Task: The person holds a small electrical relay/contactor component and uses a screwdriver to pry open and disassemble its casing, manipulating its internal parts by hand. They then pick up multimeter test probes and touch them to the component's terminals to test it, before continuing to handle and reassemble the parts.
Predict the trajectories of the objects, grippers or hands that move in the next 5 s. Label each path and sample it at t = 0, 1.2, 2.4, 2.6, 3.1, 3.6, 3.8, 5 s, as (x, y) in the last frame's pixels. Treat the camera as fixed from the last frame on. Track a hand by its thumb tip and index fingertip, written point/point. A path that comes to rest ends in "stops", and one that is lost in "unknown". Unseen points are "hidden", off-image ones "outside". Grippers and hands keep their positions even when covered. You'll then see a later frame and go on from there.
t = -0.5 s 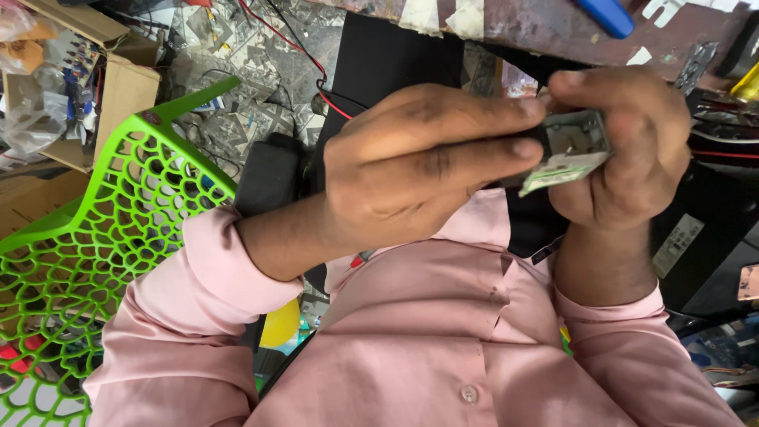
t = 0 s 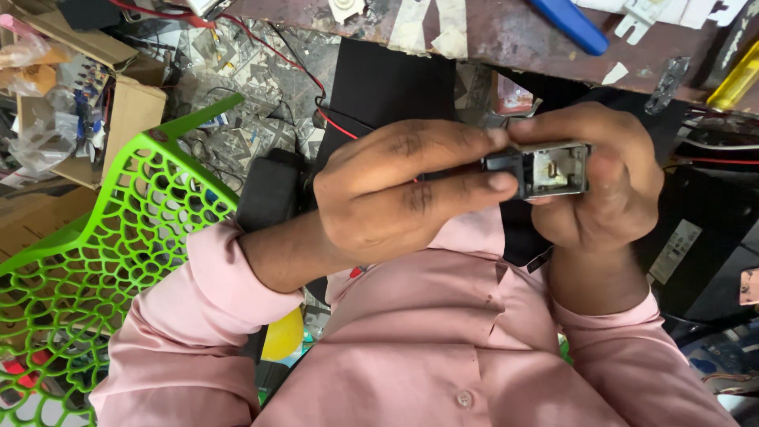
small black and metal relay: (542, 170) (546, 192) (555, 223) (553, 227) (561, 206) (552, 155) (538, 142) (523, 131)
left hand: (500, 186)/(506, 176) (489, 223)/(514, 215) (505, 231)/(523, 242) (500, 245)/(514, 246) (498, 238)/(522, 228) (516, 225)/(511, 161) (513, 206)/(498, 136) (505, 170)/(495, 97)
right hand: (522, 186)/(610, 162) (553, 224)/(570, 173) (566, 248)/(579, 232) (552, 253)/(574, 235) (594, 218)/(587, 210) (572, 189)/(580, 120) (574, 180)/(567, 99) (560, 132)/(545, 155)

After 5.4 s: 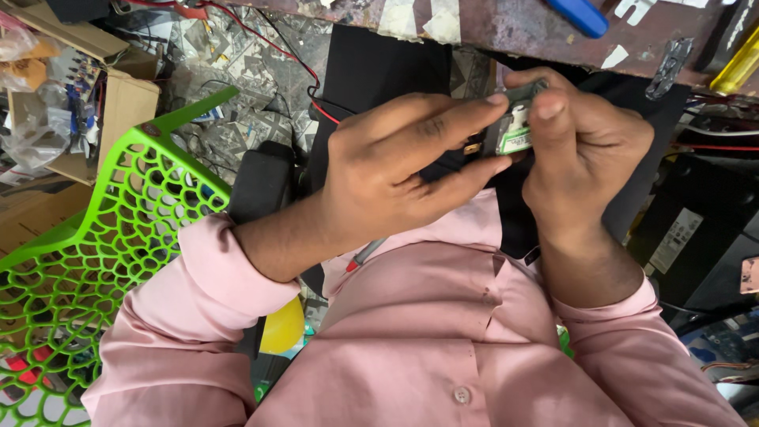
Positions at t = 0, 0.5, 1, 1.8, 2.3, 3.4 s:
small black and metal relay: (511, 119) (519, 116) (510, 140) (508, 157) (493, 123) (451, 176)
left hand: (502, 161)/(496, 100) (489, 150)/(492, 101) (477, 153)/(477, 96) (468, 150)/(481, 112) (524, 205)/(480, 79) (433, 223)/(434, 91)
right hand: (552, 106)/(519, 126) (536, 118)/(524, 98) (498, 153)/(539, 99) (479, 170)/(519, 119) (473, 143)/(519, 115) (486, 228)/(546, 165)

